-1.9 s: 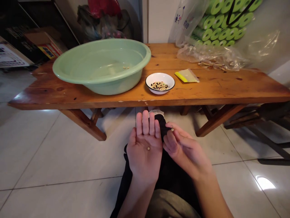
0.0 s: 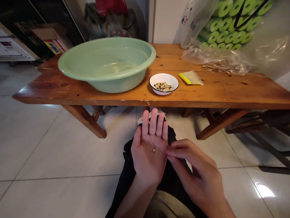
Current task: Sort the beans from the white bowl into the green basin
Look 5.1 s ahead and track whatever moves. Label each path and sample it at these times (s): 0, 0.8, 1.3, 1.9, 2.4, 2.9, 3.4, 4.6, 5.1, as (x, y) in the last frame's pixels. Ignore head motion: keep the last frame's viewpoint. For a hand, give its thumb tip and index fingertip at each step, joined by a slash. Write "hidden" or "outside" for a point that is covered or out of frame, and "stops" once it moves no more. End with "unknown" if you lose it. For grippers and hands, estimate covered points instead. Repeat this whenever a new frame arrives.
single pale bean: (154, 150) (155, 155) (156, 155) (163, 145) (174, 133) hidden hidden hidden hidden
thin green-handled needle: (162, 152) (162, 160) (161, 160) hidden hidden hidden hidden (173, 181) hidden
left hand: (141, 127)/(145, 112) (145, 127)/(149, 111) (145, 128)/(149, 111) (145, 127)/(155, 113) (171, 124)/(174, 134) (166, 75)/(167, 79) (164, 71)/(164, 75) (162, 182)/(147, 204) (175, 208)/outside
right hand: (172, 158)/(166, 157) (175, 164)/(166, 161) (174, 165)/(165, 163) (173, 157)/(167, 155) (178, 137)/(176, 135) (169, 81)/(166, 82) (166, 84)/(162, 84) (193, 181)/(185, 165) (188, 210)/outside

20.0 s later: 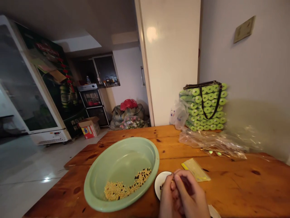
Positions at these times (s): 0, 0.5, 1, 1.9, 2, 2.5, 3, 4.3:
handful of beans: hidden hidden hidden hidden hidden (156, 185) (164, 189) (167, 189)
left hand: (171, 175)/(175, 187) (175, 172)/(180, 178) (173, 171)/(179, 181) (160, 177)/(165, 185) (155, 178)/(159, 186) (153, 176)/(156, 181) (163, 180)/(162, 185) (162, 179)/(169, 170)
right hand: (174, 176)/(173, 178) (174, 181)/(174, 185) (175, 177)/(175, 182) (169, 173)/(170, 180) (167, 173)/(169, 180) (167, 175)/(169, 182) (178, 177)/(177, 179) (169, 195)/(167, 182)

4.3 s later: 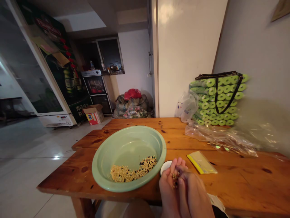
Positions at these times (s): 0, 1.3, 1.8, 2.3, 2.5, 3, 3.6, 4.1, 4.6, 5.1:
thin green-handled needle: hidden hidden hidden hidden hidden hidden hidden hidden (194, 216) (189, 199)
handful of beans: (174, 178) (174, 179) (171, 177) (170, 180) (171, 181) (170, 180) (169, 182) (170, 183) (172, 205) (173, 199)
left hand: (171, 168)/(176, 160) (170, 166)/(172, 156) (167, 164)/(171, 154) (167, 164)/(171, 153) (167, 164)/(171, 154) (167, 164)/(170, 153) (166, 164)/(170, 153) (167, 165)/(169, 152) (165, 179)/(168, 161) (167, 173)/(170, 159)
right hand: (179, 184)/(177, 171) (179, 184)/(175, 176) (180, 183)/(177, 179) (177, 184)/(174, 182) (183, 185)/(180, 182) (184, 185)/(182, 182) (185, 185)/(184, 180) (189, 189)/(189, 186) outside (198, 204)/(198, 205)

